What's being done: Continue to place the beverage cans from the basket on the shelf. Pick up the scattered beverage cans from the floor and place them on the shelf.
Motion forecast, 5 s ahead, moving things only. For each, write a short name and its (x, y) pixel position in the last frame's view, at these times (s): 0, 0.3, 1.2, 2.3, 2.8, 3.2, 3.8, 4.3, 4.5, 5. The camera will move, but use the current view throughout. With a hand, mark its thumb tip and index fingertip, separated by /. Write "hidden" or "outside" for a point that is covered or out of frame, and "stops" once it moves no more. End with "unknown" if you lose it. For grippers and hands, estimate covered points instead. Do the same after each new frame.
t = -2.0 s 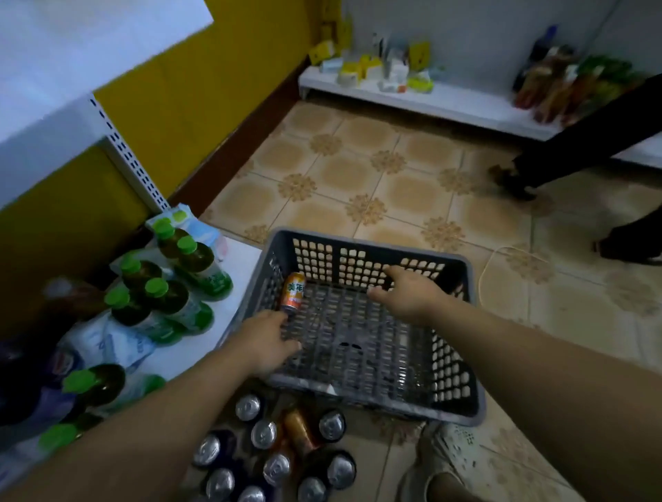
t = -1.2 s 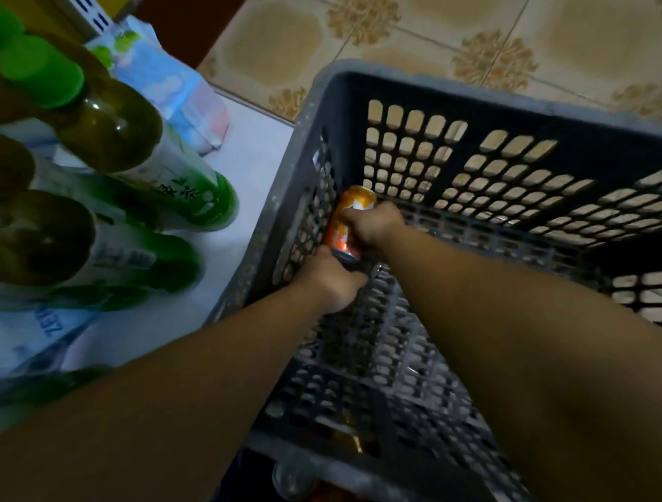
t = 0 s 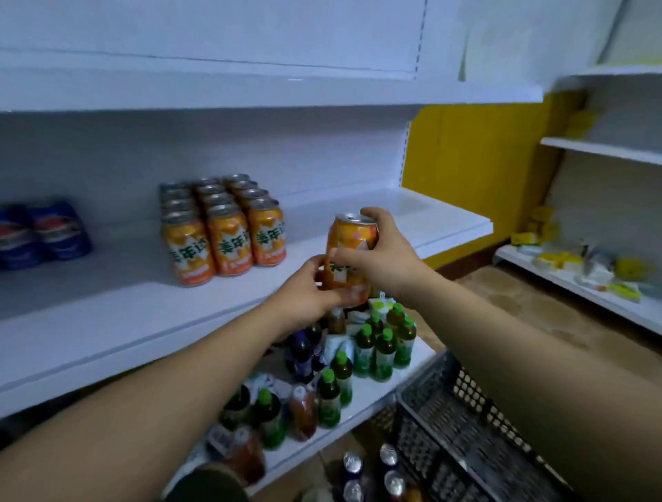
orange Mirinda can: (350, 257) (246, 267) (136, 279) (195, 269) (195, 266) stops
left hand: (366, 297)/(342, 261) (243, 310)/(225, 267) (91, 326)/(68, 304) (87, 327)/(67, 306) (109, 331)/(92, 309) (282, 346)/(282, 308) (396, 451)/(392, 415) outside outside outside
right hand: (329, 250)/(358, 207) (205, 266)/(240, 208) (107, 280)/(117, 231) (179, 278)/(192, 221) (185, 268)/(208, 211) (325, 259)/(354, 228) (485, 398)/(515, 381) outside outside outside

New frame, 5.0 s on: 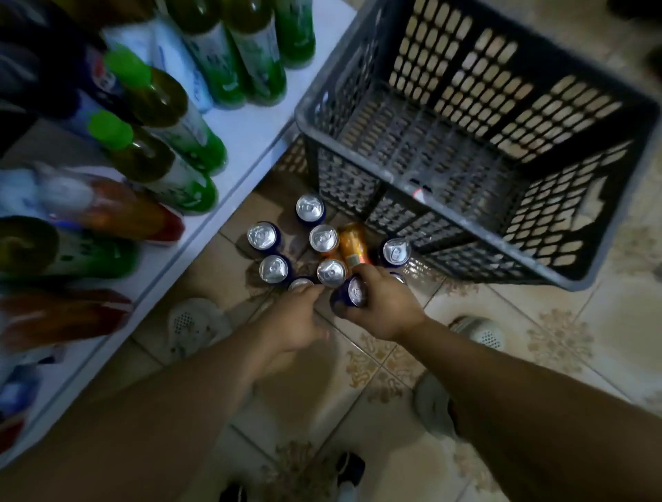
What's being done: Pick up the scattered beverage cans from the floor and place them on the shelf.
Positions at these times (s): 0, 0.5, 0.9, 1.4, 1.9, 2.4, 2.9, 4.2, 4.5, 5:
left hand: (330, 333)/(324, 282) outside unknown

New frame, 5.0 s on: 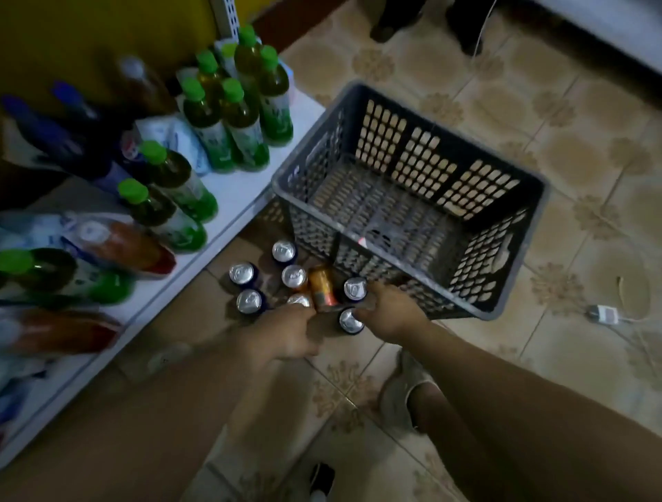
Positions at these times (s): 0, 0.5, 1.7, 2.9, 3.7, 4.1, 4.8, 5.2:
right hand: (353, 307)/(367, 288) (338, 327)/(345, 302) unknown

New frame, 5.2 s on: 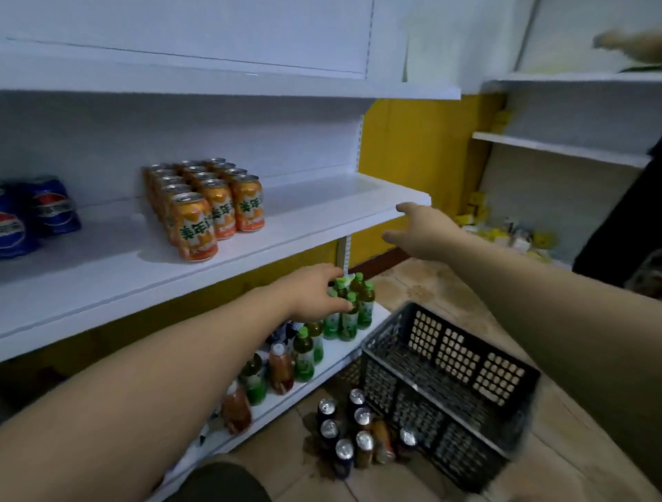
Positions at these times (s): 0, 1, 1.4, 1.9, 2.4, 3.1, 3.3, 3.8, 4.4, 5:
blue Pepsi can: (407, 442) (407, 442) (409, 436) (401, 422) (388, 315) (181, 243) (97, 252) (52, 243) (56, 223) (57, 213)
left hand: (356, 302)/(343, 265) (389, 426)/(384, 411) (384, 438)/(380, 420) (388, 434)/(387, 414) (386, 351)/(377, 319) (191, 297)/(167, 255) (106, 303)/(71, 269) (5, 303)/outside (10, 303)/outside (10, 303)/outside
right hand: (380, 230)/(398, 201) (405, 421)/(413, 416) (404, 458)/(405, 429) (395, 424)/(405, 410) (396, 298)/(407, 281) (163, 212)/(184, 180) (74, 219)/(97, 183) (37, 228)/(44, 197) (45, 238)/(67, 188) (48, 227)/(63, 194)

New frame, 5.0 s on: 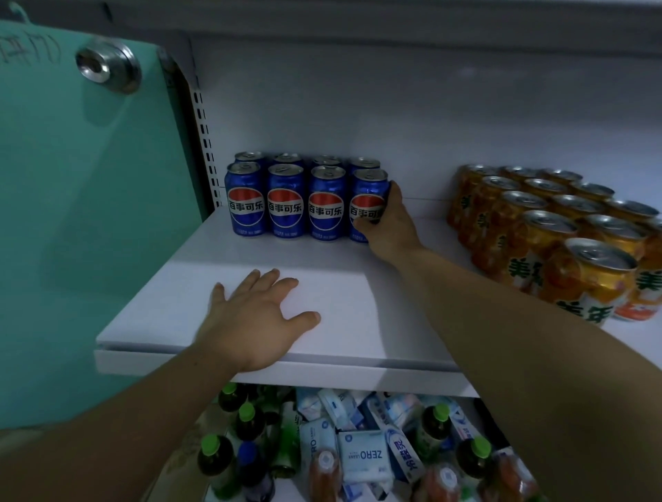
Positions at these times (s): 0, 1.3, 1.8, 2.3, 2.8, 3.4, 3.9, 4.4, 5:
orange Mirinda can: outside outside outside outside outside outside outside outside (644, 306)
left hand: (316, 307)/(297, 270) outside outside outside outside outside outside/(624, 354) (512, 341)/(468, 297) (512, 343)/(469, 295)
right hand: (357, 219)/(379, 185) outside outside outside outside outside outside outside (635, 314)/outside

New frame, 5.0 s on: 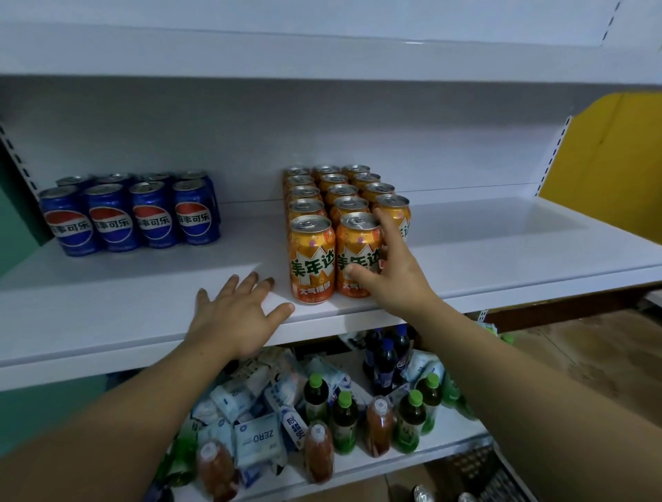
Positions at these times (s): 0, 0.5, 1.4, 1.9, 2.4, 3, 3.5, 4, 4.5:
orange Mirinda can: outside outside outside outside outside (492, 464) (510, 328) (434, 265) (410, 253)
left hand: (289, 300)/(272, 272) (324, 298)/(295, 281) outside/(482, 494) outside outside outside/(475, 463) (516, 380)/(485, 327) (346, 313)/(324, 309) (304, 305)/(271, 277)
right hand: (346, 261)/(371, 207) (348, 263)/(375, 205) (549, 498)/(569, 449) outside outside (507, 449)/(505, 427) (528, 302)/(525, 269) (436, 243)/(444, 208) (411, 229)/(413, 206)

